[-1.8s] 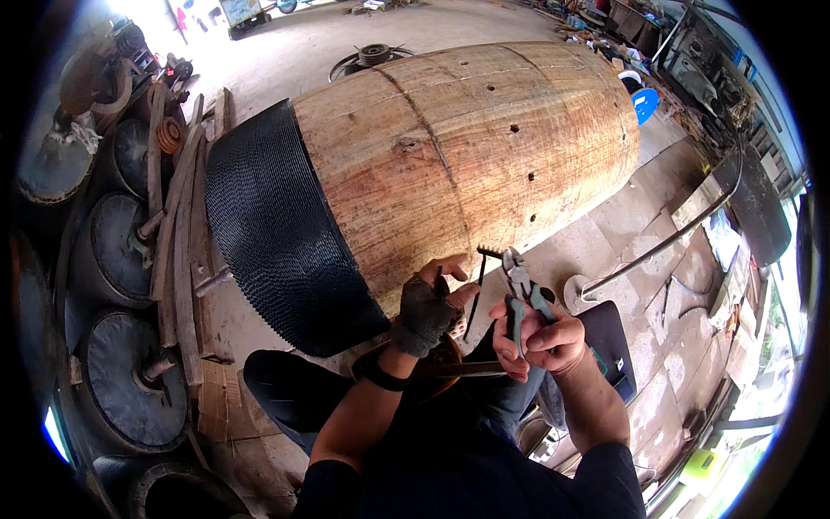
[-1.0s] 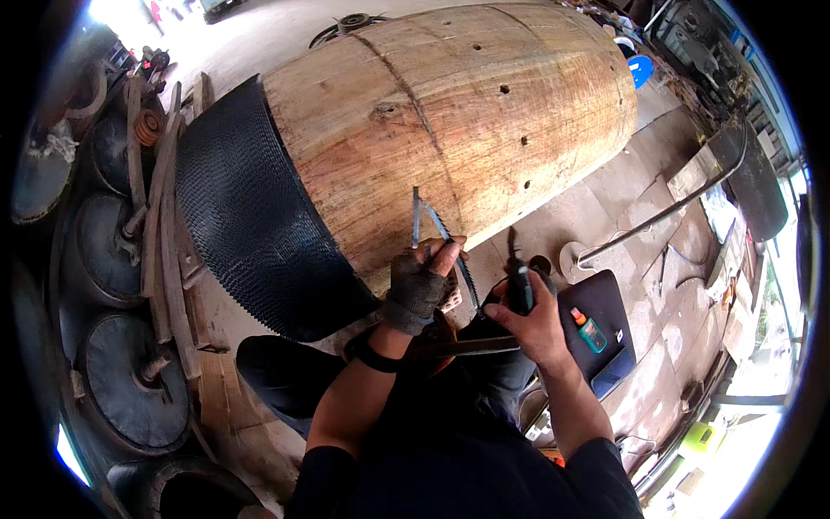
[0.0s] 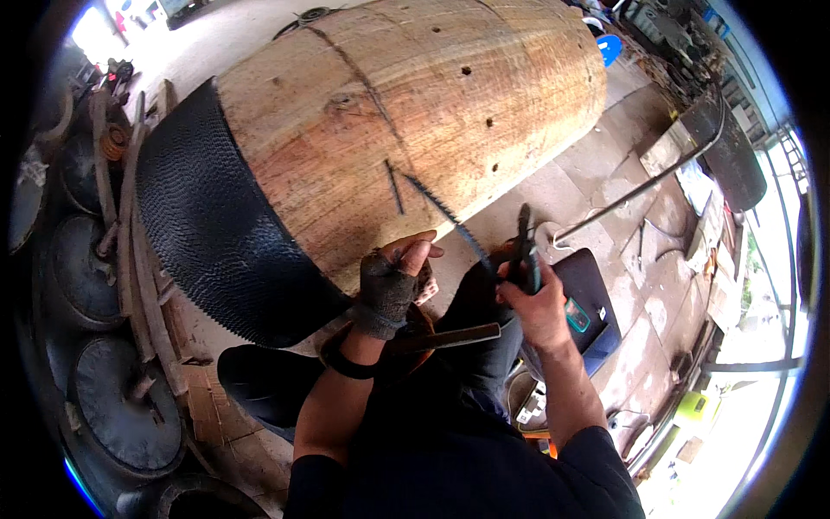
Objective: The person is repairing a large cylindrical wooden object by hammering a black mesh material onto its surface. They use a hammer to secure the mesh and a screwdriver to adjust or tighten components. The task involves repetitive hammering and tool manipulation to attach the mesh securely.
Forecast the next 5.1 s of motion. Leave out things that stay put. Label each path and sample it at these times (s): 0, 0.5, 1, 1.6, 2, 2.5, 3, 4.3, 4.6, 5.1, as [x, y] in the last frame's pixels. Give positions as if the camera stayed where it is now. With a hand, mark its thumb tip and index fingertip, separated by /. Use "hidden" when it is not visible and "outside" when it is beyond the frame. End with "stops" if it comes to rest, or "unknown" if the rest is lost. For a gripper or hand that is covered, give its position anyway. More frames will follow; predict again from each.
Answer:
pliers with green-black handles: [527, 252] [591, 250] [537, 235] [576, 222] [597, 223] [594, 194] [524, 256] [517, 255] [515, 265] [533, 245]
thin black serrated strip: [451, 218] [564, 252] [531, 250] [548, 235] [534, 243] [503, 223] [498, 211] [504, 221] [478, 244] [471, 235]
left hand: [421, 243]/[430, 236] [420, 255]/[429, 258] [415, 260]/[420, 263] [434, 262]/[439, 263] [458, 249]/[467, 235] [451, 259]/[453, 249] [449, 253]/[450, 242] [454, 256]/[454, 248] [456, 257]/[459, 250] [452, 253]/[455, 242]
right hand: [505, 285]/[510, 259] [598, 270]/[598, 246] [547, 250]/[545, 237] [588, 239]/[582, 217] [612, 248]/[595, 206] [579, 212]/[598, 193] [535, 282]/[516, 253] [523, 280]/[523, 265] [527, 310]/[520, 308] [538, 297]/[534, 288]

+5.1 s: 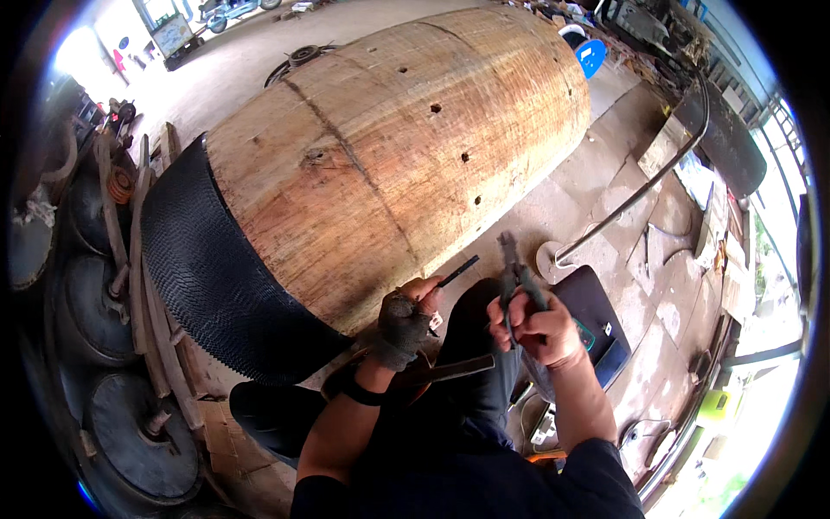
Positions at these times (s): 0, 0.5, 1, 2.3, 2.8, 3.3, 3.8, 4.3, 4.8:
pliers with green-black handles: [516, 276] [510, 283] [504, 290] [526, 241] [575, 235] [530, 256] [533, 255] stops
thin black serrated strip: [456, 271] [429, 287] [434, 288] [462, 276] [548, 239] hidden hidden hidden hidden
left hand: [438, 291]/[442, 280] [417, 303]/[422, 289] [424, 303]/[431, 287] [435, 299]/[433, 266] [426, 305]/[436, 292] [425, 313]/[432, 300] [426, 313]/[434, 300] stops
right hand: [525, 328]/[520, 319] [502, 296]/[497, 289] [495, 304]/[490, 287] [493, 275]/[501, 267] [559, 241]/[563, 240] [522, 266]/[530, 265] [523, 262]/[531, 262] [524, 257]/[529, 260] [527, 263]/[534, 265]

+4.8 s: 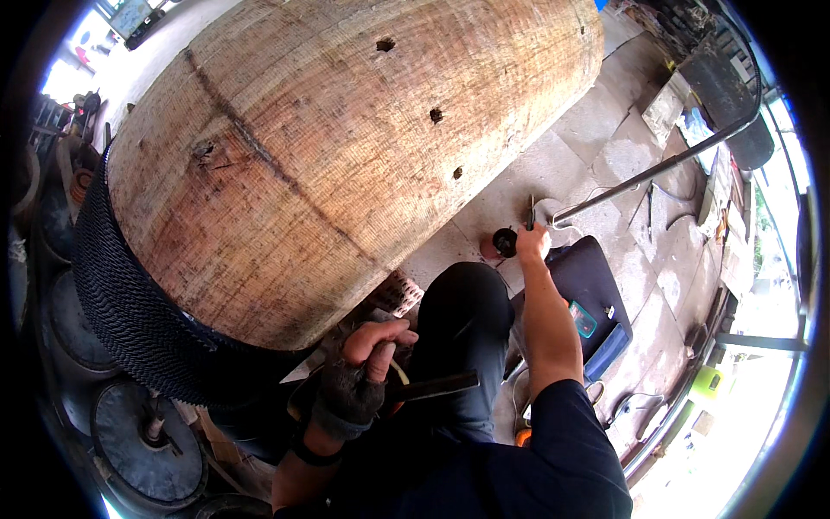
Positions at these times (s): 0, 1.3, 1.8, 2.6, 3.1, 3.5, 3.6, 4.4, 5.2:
pliers with green-black handles: [532, 215] [394, 326] [428, 314] [448, 269] [459, 279] [465, 283] [465, 283] [467, 292] [456, 293]
thin black serrated strip: hidden [328, 335] [363, 324] [382, 278] [398, 278] [406, 279] [405, 281] [408, 284] [398, 291]
left hand: [392, 344]/[402, 326] [353, 338]/[321, 262] [395, 347]/[334, 258] [373, 310]/[389, 296] [386, 308]/[394, 304] [391, 303]/[394, 315] [391, 304]/[394, 317] [399, 306]/[395, 316] [390, 316]/[389, 319]
right hand: [519, 225]/[527, 227] [465, 345]/[422, 336] [488, 333]/[459, 325] [487, 324]/[478, 314] [483, 327]/[475, 319] [484, 334]/[476, 323] [483, 335]/[475, 323] [481, 341]/[476, 330] [471, 333]/[471, 325]

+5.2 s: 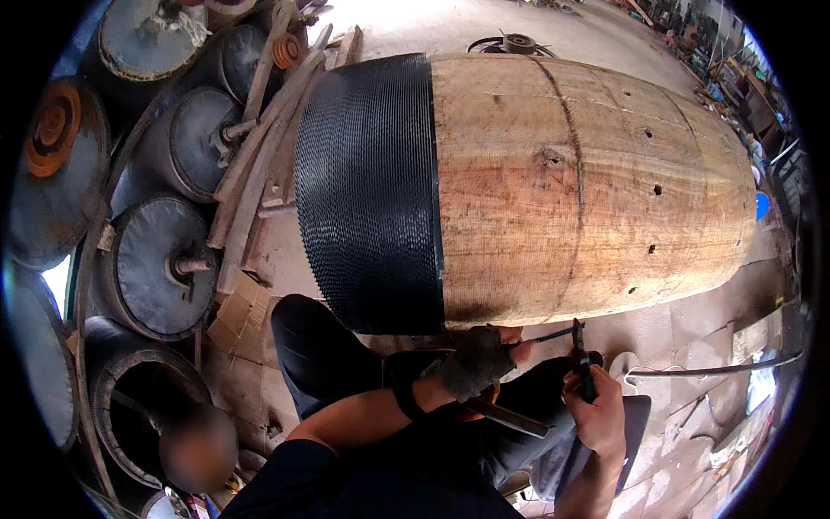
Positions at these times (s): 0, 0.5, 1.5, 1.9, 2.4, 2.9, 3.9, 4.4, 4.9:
pliers with green-black handles: [582, 362] [586, 361] [582, 359] [584, 360] [599, 362] [596, 360] [599, 368] [582, 363] [573, 368]
thin black serrated strip: [549, 336] [554, 338] [553, 337] [551, 337] [555, 338] [552, 337] [569, 337] [571, 319] [572, 339]
left hand: [532, 348]/[521, 351] [538, 350]/[526, 353] [531, 348]/[519, 353] [530, 350]/[522, 343] [518, 350]/[516, 340] [521, 347]/[519, 343] [551, 348]/[551, 338] [544, 339]/[549, 329] [551, 350]/[552, 340]
right hand: [572, 394]/[574, 389] [577, 381]/[580, 384] [572, 390]/[572, 390] [573, 393]/[572, 388] [589, 394]/[587, 386] [594, 389]/[585, 382] [588, 402]/[586, 379] [582, 396]/[583, 366] [576, 396]/[575, 382]

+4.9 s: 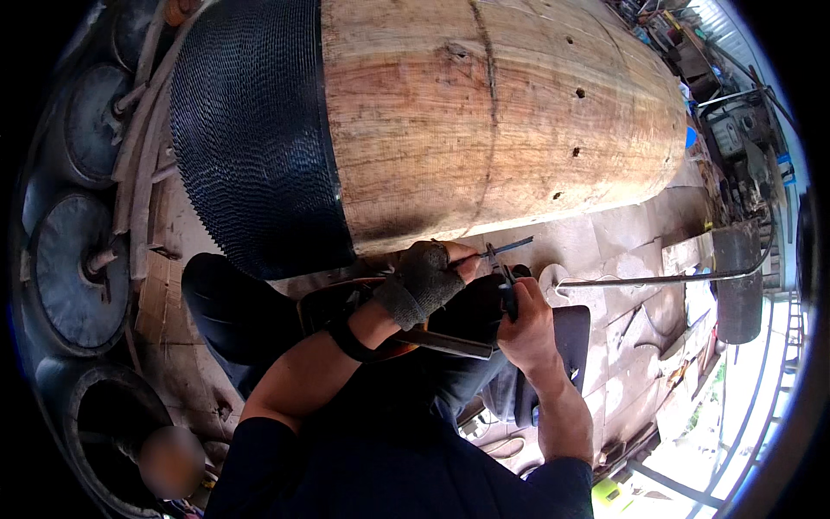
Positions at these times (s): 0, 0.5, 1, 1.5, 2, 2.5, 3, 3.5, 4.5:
thin black serrated strip: [497, 250] [493, 249] [475, 254] [479, 242] [429, 239] [368, 235] [372, 254] [377, 245] [386, 230]
left hand: [477, 264]/[475, 253] [475, 265]/[474, 257] [469, 265]/[466, 264] [460, 255]/[458, 260] [428, 244]/[432, 239] [385, 240]/[388, 219] [389, 260]/[398, 245] [407, 265]/[404, 250] [347, 329]/[354, 310]
right hand: [513, 311]/[509, 296] [518, 327]/[498, 299] [498, 336]/[492, 326] [501, 301]/[503, 286] [496, 303]/[493, 294] [504, 286]/[507, 272] [458, 316]/[456, 306] [536, 289]/[541, 274] [387, 263]/[398, 233]

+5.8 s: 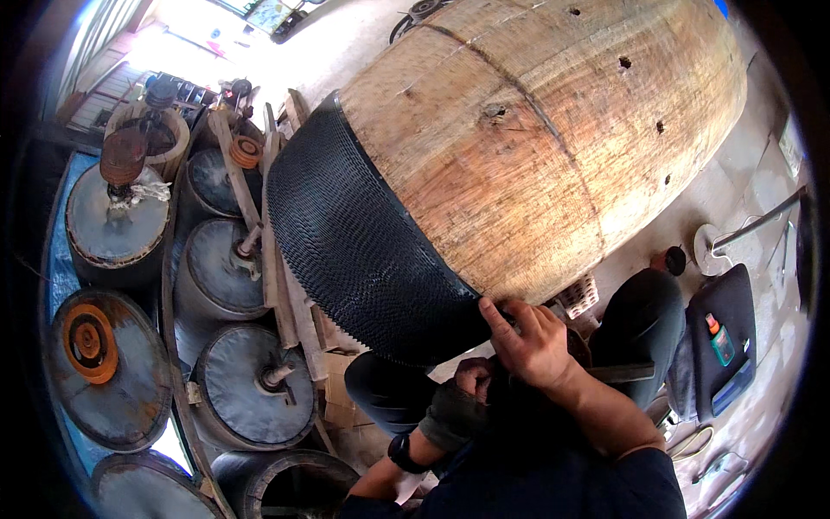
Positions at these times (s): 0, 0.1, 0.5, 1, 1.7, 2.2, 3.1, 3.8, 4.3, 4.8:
thin black serrated strip: [463, 283] [464, 282] [462, 286] [457, 288] [453, 282] [453, 282] [465, 295] [486, 302] [468, 284] [451, 281]
left hand: [485, 381]/[488, 369] [481, 374]/[481, 362] [437, 338]/[435, 323] [433, 293]/[447, 268] [428, 293]/[416, 241] [424, 286]/[413, 240] [382, 281]/[354, 241] [372, 270]/[346, 233] [403, 276]/[379, 242] [430, 290]/[412, 255]
right hand: [503, 332]/[486, 300] [503, 332]/[485, 300] [501, 336]/[484, 299] [498, 339]/[481, 299] [497, 339]/[482, 296] [494, 338]/[480, 295] [502, 350]/[499, 309] [512, 355]/[515, 318] [516, 343]/[509, 302] [500, 331]/[482, 298]

